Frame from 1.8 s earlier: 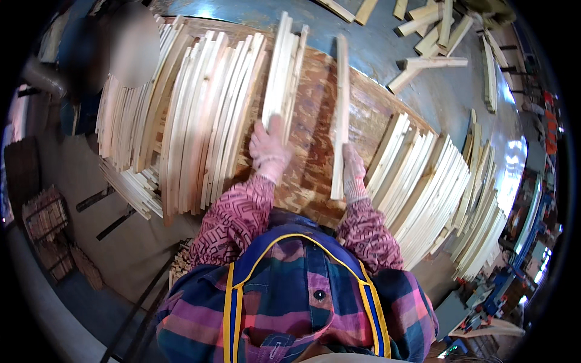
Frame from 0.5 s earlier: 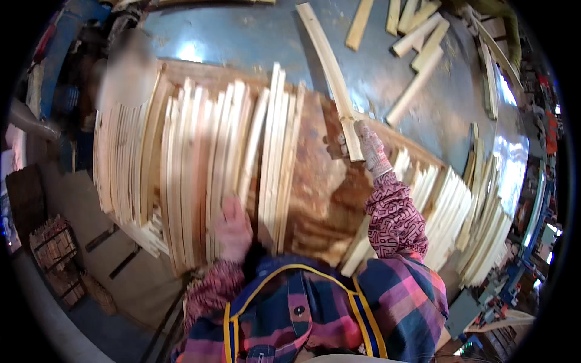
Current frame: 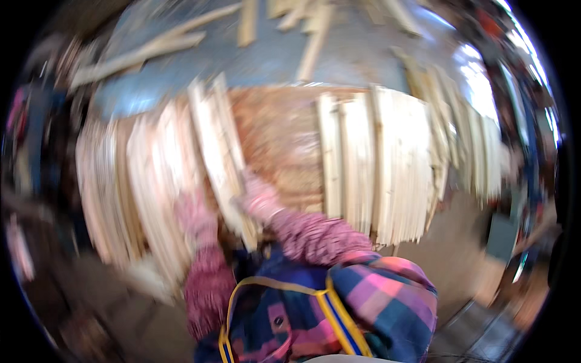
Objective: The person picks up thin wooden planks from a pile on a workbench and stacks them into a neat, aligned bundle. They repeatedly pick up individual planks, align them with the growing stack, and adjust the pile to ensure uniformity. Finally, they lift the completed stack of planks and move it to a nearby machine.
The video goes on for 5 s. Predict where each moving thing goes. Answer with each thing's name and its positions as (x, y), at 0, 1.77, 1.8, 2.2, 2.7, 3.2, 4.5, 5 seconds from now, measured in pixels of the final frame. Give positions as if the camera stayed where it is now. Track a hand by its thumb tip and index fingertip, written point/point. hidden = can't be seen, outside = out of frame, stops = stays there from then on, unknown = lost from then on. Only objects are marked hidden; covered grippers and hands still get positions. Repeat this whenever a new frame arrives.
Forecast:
small bunch of wooden planks: (222, 159) (294, 219) (294, 219) (292, 207) (293, 213) (288, 198) (331, 173) (334, 185)
thin wooden plank: hidden (271, 218) (272, 218) (265, 205) (274, 200) (200, 177) hidden hidden
left hand: (213, 208)/(198, 189) (284, 245)/(270, 222) (285, 245)/(271, 223) (279, 245)/(269, 229) (252, 218)/(247, 198) (212, 203)/(207, 180) (343, 206)/(320, 187) (334, 208)/(311, 189)
right hand: (235, 196)/(247, 174) (299, 209)/(298, 190) (304, 206)/(302, 188) (293, 231)/(293, 213) (336, 193)/(335, 178) (283, 238)/(305, 205) (425, 206)/(419, 206) (422, 194)/(415, 197)

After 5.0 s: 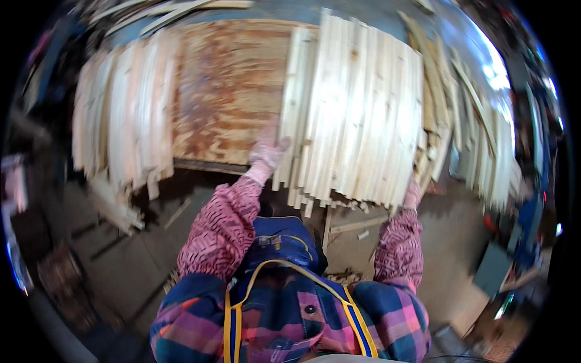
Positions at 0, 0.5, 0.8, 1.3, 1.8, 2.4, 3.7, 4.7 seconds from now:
large stack of wooden planks: (356, 118) (338, 119) (339, 123) (350, 128) (350, 132) (331, 137) (316, 146) (287, 171)
left hand: (292, 138)/(275, 117) (275, 119)/(271, 101) (283, 129)/(270, 110) (208, 125)/(194, 109) (147, 142)/(141, 129) (265, 176)/(256, 154) (234, 175)/(239, 162) (203, 191)/(227, 173)
right hand: (410, 167)/(402, 171) (383, 183)/(379, 179) (384, 181)/(382, 174) (387, 192)/(384, 187) (379, 189)/(376, 184) (378, 194)/(373, 187) (365, 196)/(361, 189) (348, 202)/(343, 197)

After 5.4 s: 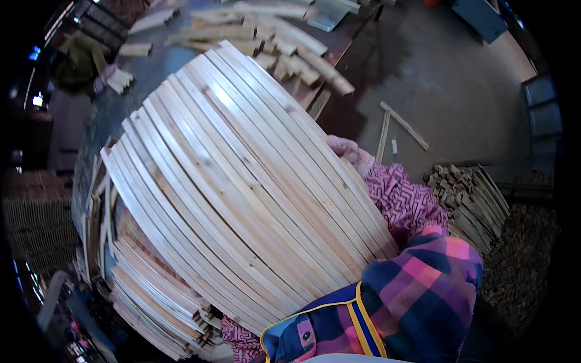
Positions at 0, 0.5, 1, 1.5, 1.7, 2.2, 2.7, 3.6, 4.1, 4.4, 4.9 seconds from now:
large stack of wooden planks: (250, 191) (288, 85) (388, 28) outside outside outside outside outside outside outside outside
left hand: (209, 253)/(215, 224) (203, 157)/(221, 135) (310, 27)/(331, 23) outside outside outside outside outside outside outside outside

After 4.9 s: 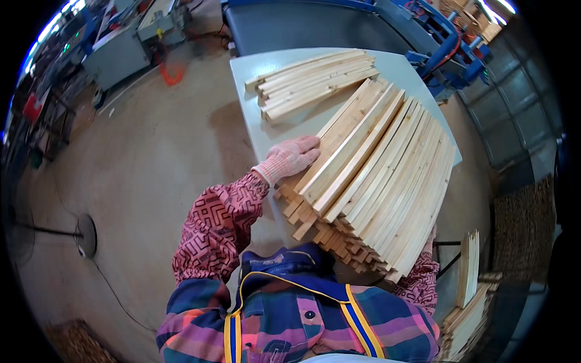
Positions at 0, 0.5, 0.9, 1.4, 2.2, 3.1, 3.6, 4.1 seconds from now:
large stack of wooden planks: (372, 177) (371, 178) (369, 170) (378, 180) (379, 185) (392, 185) (390, 184) (396, 189)
small stack of wooden planks: (313, 82) (317, 94) (323, 101) (330, 108) stops
left hand: (319, 153)/(315, 140) (294, 99)/(284, 90) (296, 106)/(286, 93) (349, 141)/(346, 129) (363, 154)/(360, 133) (377, 169)/(374, 140) (368, 163)/(371, 133) (378, 176)/(385, 164)
right hand: (429, 214)/(420, 206) (434, 221)/(422, 216) (429, 217)/(424, 210) (429, 234)/(423, 231) (428, 228)/(427, 222) (425, 241)/(426, 238) (431, 237)/(437, 230) (434, 233)/(436, 225)

